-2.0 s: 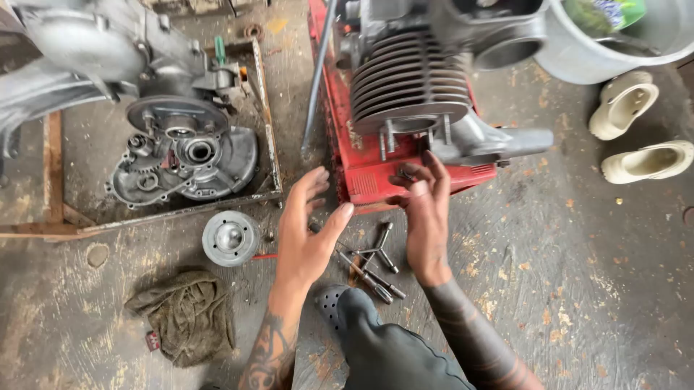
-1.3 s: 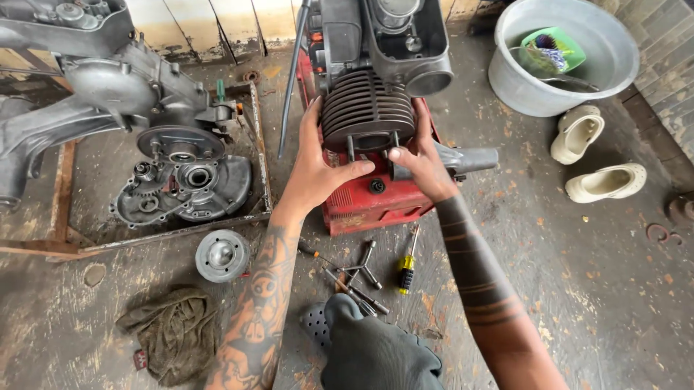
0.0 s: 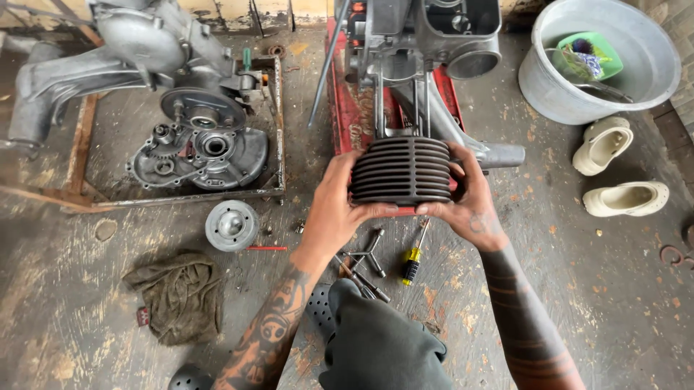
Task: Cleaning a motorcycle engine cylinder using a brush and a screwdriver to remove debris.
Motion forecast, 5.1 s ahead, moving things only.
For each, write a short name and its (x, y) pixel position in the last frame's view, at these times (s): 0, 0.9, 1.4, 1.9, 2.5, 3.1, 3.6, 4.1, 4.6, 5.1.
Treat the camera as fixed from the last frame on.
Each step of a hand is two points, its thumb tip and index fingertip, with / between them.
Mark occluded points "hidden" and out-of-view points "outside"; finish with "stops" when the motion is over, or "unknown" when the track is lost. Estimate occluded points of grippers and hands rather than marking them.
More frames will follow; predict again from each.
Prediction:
grey finned engine cylinder: (401, 171) (336, 277) outside outside outside (156, 369) (160, 378) (156, 388) (203, 346) (196, 340)
small red-handled brush: (264, 248) (264, 248) (264, 248) (264, 248) (264, 248) (264, 248) (264, 248) (264, 248) (281, 238) (282, 255)
left hand: (396, 208)/(364, 149) (330, 359)/(241, 296) outside outside outside/(106, 363) (130, 376)/(92, 338) outside/(103, 351) outside/(103, 372) (206, 320)/(168, 305) (193, 319)/(166, 293)
right hand: (412, 214)/(443, 144) (397, 278)/(392, 194) outside/(155, 360) outside/(193, 339) (220, 338)/(204, 302) (297, 275)/(286, 260) (337, 251)/(335, 244) (336, 245)/(335, 241) (301, 242)/(299, 237) (304, 258)/(306, 255)

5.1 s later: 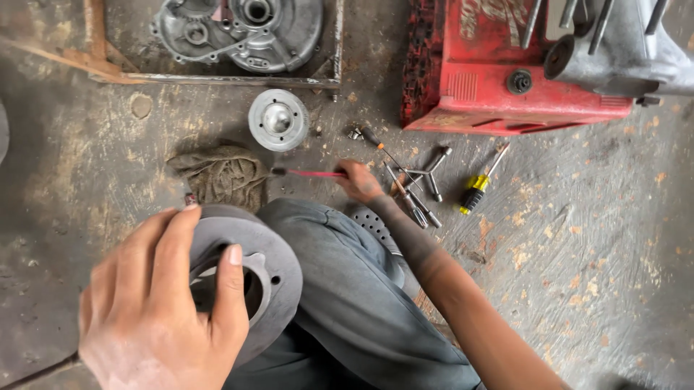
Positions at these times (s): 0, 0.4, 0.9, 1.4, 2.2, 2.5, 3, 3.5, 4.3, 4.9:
grey finned engine cylinder: (236, 280) (188, 327) (171, 367) (181, 372) outside (176, 389) (175, 380) (176, 376) (169, 389) (168, 384)
small red-handled brush: (313, 173) (384, 172) (371, 226) (335, 262) (347, 282) (341, 279) (353, 245) (331, 263) (350, 244) (356, 244)
left hand: (230, 249)/(192, 211) (141, 306)/(130, 264) (105, 382)/(74, 327) (127, 380)/(91, 335) outside/(105, 355) outside/(95, 350) (133, 389)/(89, 343) (128, 384)/(86, 338) outside/(71, 351) outside/(71, 351)
right hand: (336, 180)/(338, 177) (396, 219)/(398, 213) (359, 296)/(351, 296) (354, 274)/(368, 269) (362, 286)/(384, 268) (355, 282)/(375, 263) (364, 253)/(380, 238) (347, 270)/(365, 257) (365, 252)/(386, 239) (371, 253)/(395, 238)

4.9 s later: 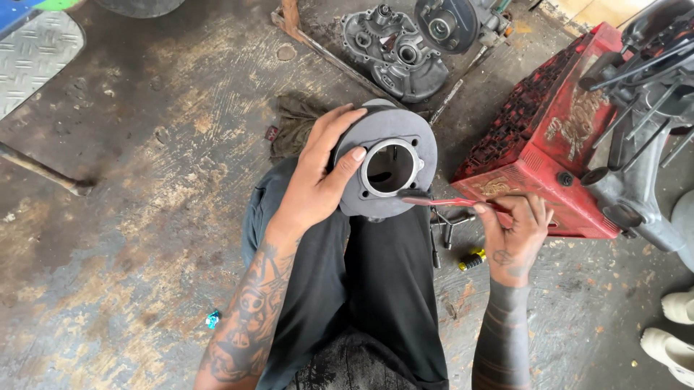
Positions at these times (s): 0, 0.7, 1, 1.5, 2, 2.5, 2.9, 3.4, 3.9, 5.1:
small red-handled brush: (451, 203) (449, 206) (423, 209) (429, 208) (426, 203) (399, 204) (395, 209) (399, 169) (411, 156) (413, 162)
left hand: (364, 149)/(364, 108) (364, 146)/(367, 105) (365, 145)/(366, 105) (365, 142)/(366, 102) (366, 146)/(366, 106) (360, 147)/(363, 110) (340, 134)/(367, 111) (352, 148)/(370, 110) (380, 185)/(360, 111) (378, 185)/(359, 116)
right hand: (471, 205)/(491, 205) (467, 211)/(485, 215) (440, 212)/(462, 218) (448, 214)/(469, 219) (447, 205)/(469, 210) (419, 210)/(442, 217) (415, 222)/(430, 227) (430, 178)/(432, 187) (438, 168)/(436, 185) (432, 177)/(434, 182)

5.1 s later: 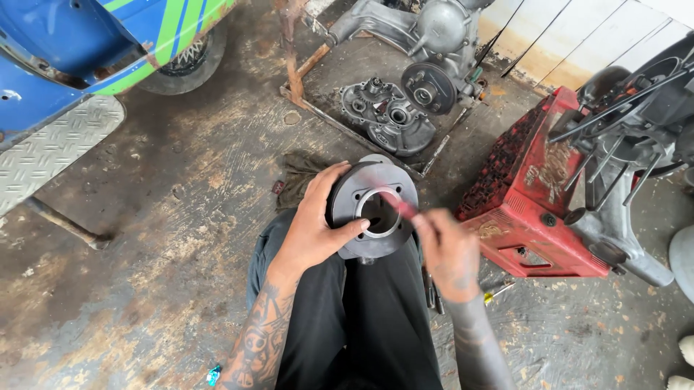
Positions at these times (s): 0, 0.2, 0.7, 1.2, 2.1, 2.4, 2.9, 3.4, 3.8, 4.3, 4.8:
small red-handled brush: (400, 206) (416, 191) (377, 217) (397, 197) (405, 187) (404, 189) (396, 197) (370, 216) (393, 198) (370, 211) (407, 183)
right hand: (418, 219)/(421, 224) (439, 208)/(434, 213) (399, 230)/(405, 233) (421, 215)/(423, 222) (429, 210)/(436, 208) (428, 210)/(433, 210) (418, 213)/(425, 210) (399, 231)/(404, 232) (416, 210)/(419, 219) (397, 223)/(401, 231) (430, 199)/(431, 209)

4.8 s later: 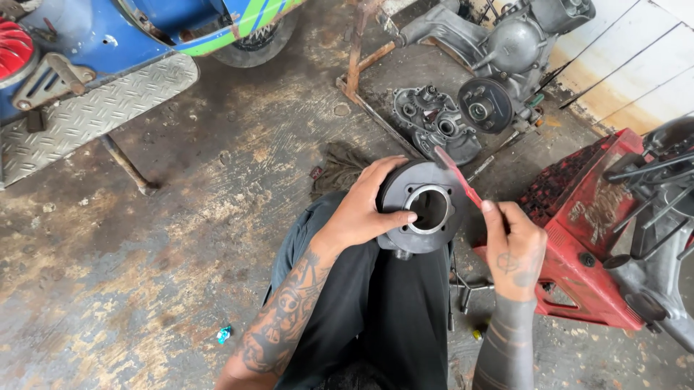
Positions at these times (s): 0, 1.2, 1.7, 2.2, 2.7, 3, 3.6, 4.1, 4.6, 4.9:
small red-handled brush: (466, 186) (428, 210) (443, 198) (437, 204) (439, 199) (448, 196) (453, 193) (418, 210) (460, 193) (449, 197)
right hand: (488, 207)/(486, 218) (454, 229)/(460, 234) (466, 215)/(462, 226) (461, 222)/(464, 231) (460, 219)/(456, 224) (469, 216)/(470, 222) (475, 214)/(475, 220) (443, 231)/(449, 238) (481, 213)/(483, 218) (473, 218)/(475, 224)

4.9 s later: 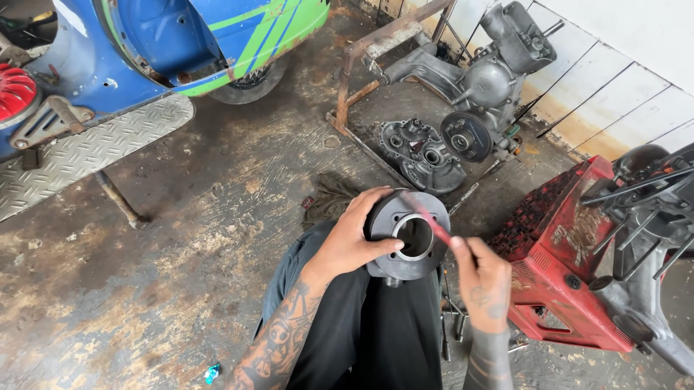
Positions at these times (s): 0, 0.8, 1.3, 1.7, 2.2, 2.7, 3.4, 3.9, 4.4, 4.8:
small red-handled brush: (433, 224) (408, 241) (436, 224) (407, 242) (442, 223) (432, 237) (429, 233) (432, 238) (449, 297) (393, 282)
left hand: (397, 247)/(391, 191) (396, 248)/(391, 191) (397, 248)/(391, 191) (397, 248)/(392, 191) (397, 249)/(392, 194) (398, 250)/(391, 194) (397, 250)/(392, 194) (371, 242)/(392, 195) (392, 229)/(392, 191) (391, 228)/(391, 192)
right hand: (455, 244)/(458, 250) (434, 261)/(438, 270) (459, 246)/(461, 253) (434, 263)/(438, 267) (462, 246)/(464, 253) (452, 254)/(458, 265) (451, 253)/(458, 272) (456, 259)/(459, 266) (469, 318)/(469, 316) (414, 301)/(420, 300)

